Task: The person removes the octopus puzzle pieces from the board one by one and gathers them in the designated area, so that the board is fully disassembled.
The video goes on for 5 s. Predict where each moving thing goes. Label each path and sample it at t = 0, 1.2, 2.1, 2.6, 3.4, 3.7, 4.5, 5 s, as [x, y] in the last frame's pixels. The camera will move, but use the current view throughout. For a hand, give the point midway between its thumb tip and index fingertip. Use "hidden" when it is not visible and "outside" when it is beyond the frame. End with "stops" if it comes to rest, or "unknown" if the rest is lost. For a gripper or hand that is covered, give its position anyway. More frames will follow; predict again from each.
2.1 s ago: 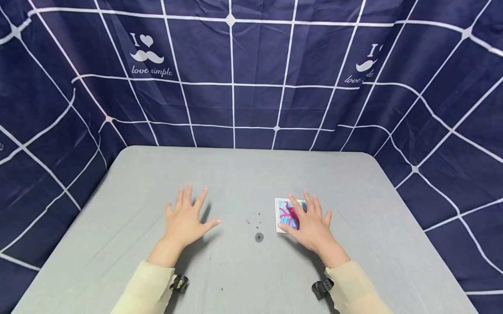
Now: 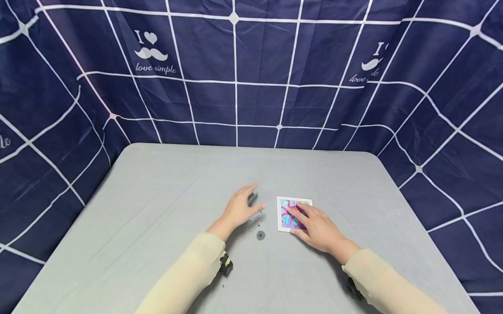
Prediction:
left hand: [268, 195] [283, 202] [287, 202] [287, 201] [288, 201] [286, 202] [288, 203] [289, 205]

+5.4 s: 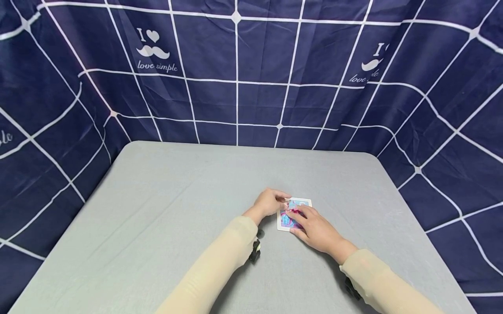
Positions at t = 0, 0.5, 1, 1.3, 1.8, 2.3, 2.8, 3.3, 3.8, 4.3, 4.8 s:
light blue and pink corner puzzle piece: [288, 204] [289, 205] [288, 205] [286, 204] [283, 204] [269, 201] [252, 197] [238, 195] [232, 195] stops
left hand: [296, 203] [297, 206] [295, 207] [291, 205] [289, 204] [275, 200] [257, 196] [243, 193] [237, 193] [233, 194] [231, 192]

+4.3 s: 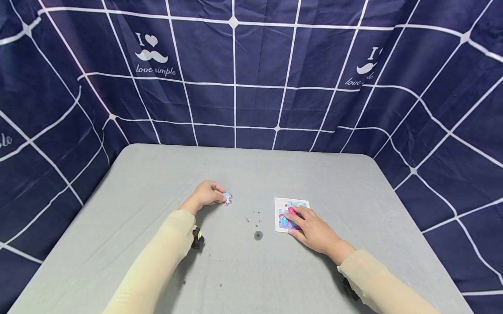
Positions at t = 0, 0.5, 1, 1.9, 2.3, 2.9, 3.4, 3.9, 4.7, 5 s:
left hand: [231, 197] [229, 195] [240, 194] [269, 201] [281, 203] [289, 204] [291, 203] stops

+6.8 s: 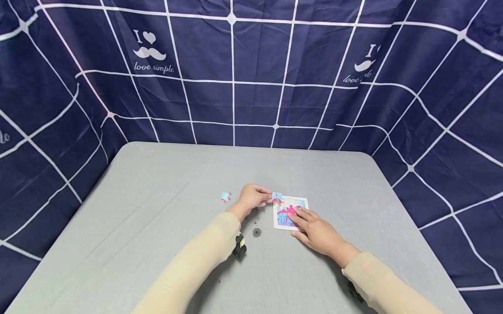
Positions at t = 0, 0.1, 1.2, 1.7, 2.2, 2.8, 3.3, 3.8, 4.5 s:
light blue and pink edge puzzle piece: [277, 197] [274, 196] [247, 196] stops
left hand: [279, 195] [276, 195] [249, 195] [247, 198] [245, 197] [255, 197] [267, 198] [282, 198] [295, 197]

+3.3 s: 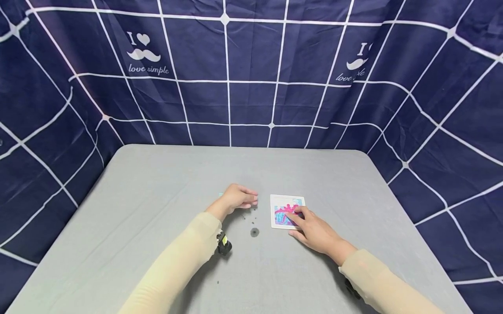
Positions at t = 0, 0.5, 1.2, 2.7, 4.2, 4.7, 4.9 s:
left hand: [264, 198] [279, 197] [292, 195] [300, 199] stops

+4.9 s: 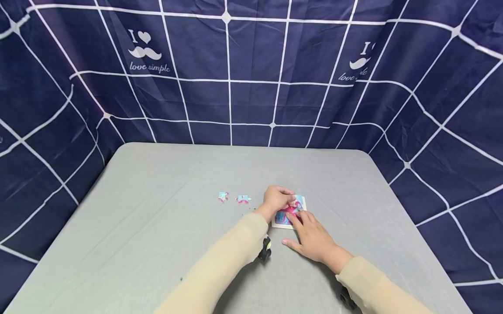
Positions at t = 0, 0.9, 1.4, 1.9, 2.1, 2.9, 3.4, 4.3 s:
light blue corner puzzle piece with magenta patch: [297, 201] [276, 197] [266, 197] [264, 199] [263, 199] [263, 199] [263, 199] hidden
left hand: [303, 197] [281, 193] [271, 195] [269, 196] [268, 196] [266, 195] [267, 194] [284, 202]

